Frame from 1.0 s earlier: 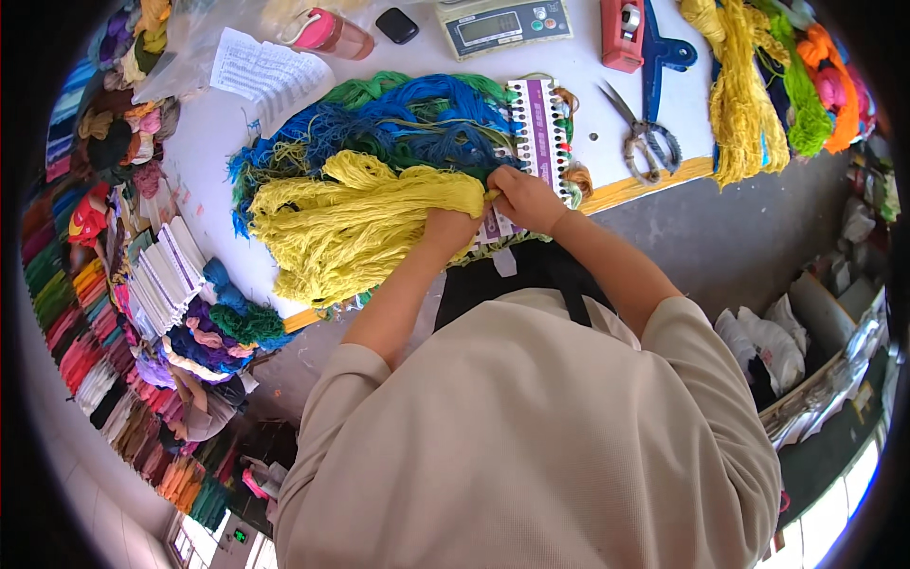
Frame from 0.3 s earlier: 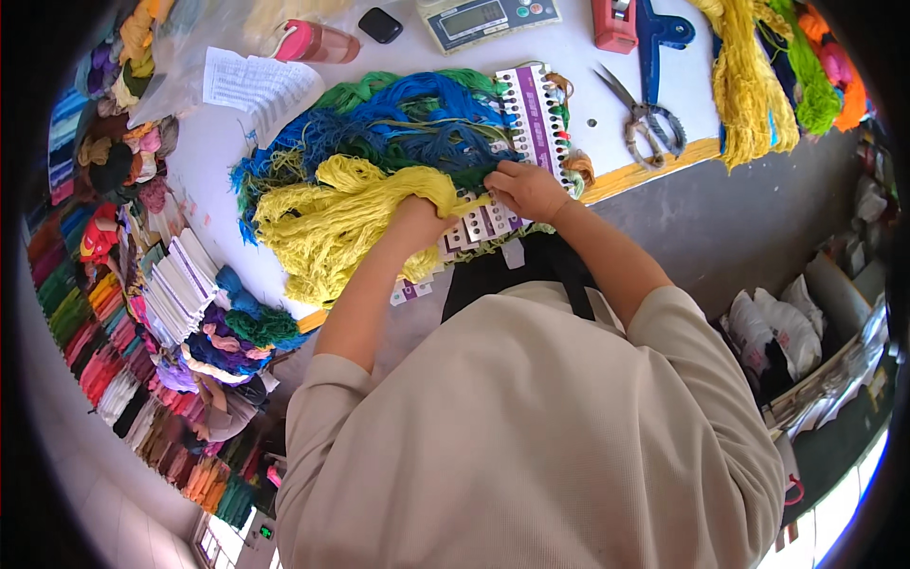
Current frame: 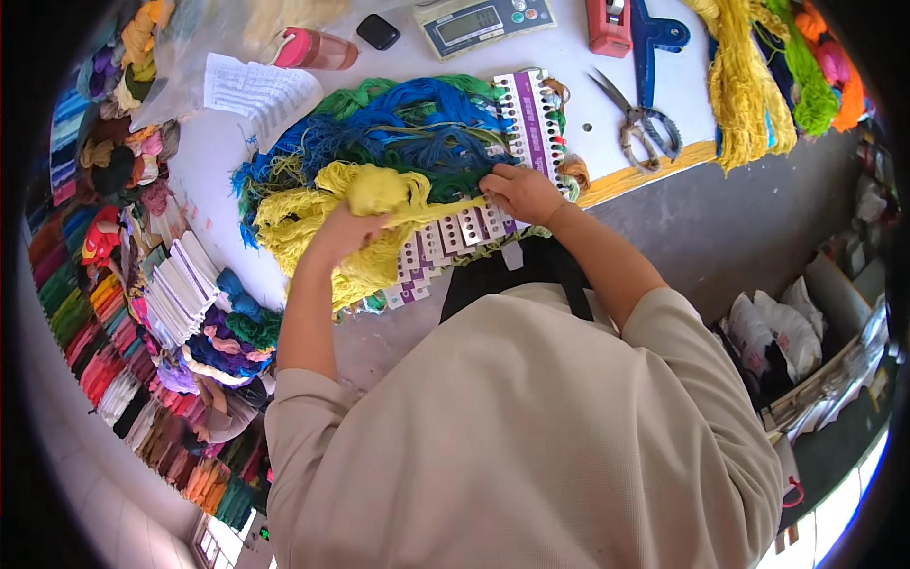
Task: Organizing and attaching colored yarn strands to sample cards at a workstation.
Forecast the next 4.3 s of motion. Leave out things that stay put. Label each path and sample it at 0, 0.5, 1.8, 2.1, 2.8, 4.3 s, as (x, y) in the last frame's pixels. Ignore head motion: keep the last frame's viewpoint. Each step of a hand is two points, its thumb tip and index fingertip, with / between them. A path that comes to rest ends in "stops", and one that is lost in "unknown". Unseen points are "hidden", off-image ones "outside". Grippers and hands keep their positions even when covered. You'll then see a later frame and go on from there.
loose yellow yarn bundle: (346, 228) (289, 295) (275, 288) (345, 236) (374, 221) (360, 225)
left hand: (390, 217)/(385, 210) (258, 303)/(285, 232) (173, 354)/(170, 315) (445, 203)/(462, 205) (496, 187)/(499, 191) (461, 189)/(458, 194)
right hand: (491, 196)/(487, 188) (433, 195)/(422, 189) (691, 161)/(685, 168) (523, 180)/(521, 173) (509, 178)/(509, 170) (508, 183)/(510, 177)

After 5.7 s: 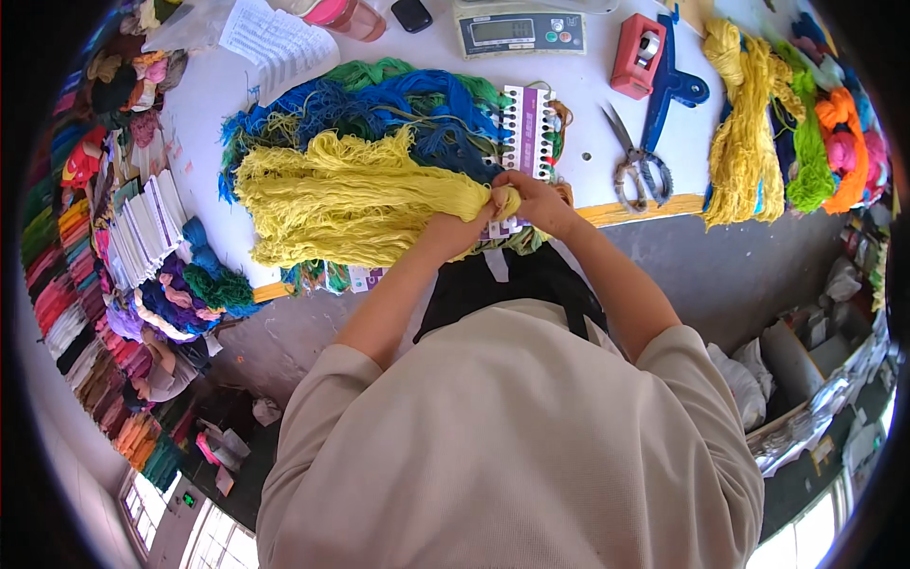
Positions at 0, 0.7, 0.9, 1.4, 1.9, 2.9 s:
loose yellow yarn bundle: (355, 202) (347, 205) (326, 206) (351, 205) (351, 201) (359, 201)
left hand: (492, 206)/(494, 204) (343, 215)/(356, 208) (255, 209)/(263, 196) (491, 198)/(478, 190) (471, 208)/(463, 193) (482, 208)/(470, 198)

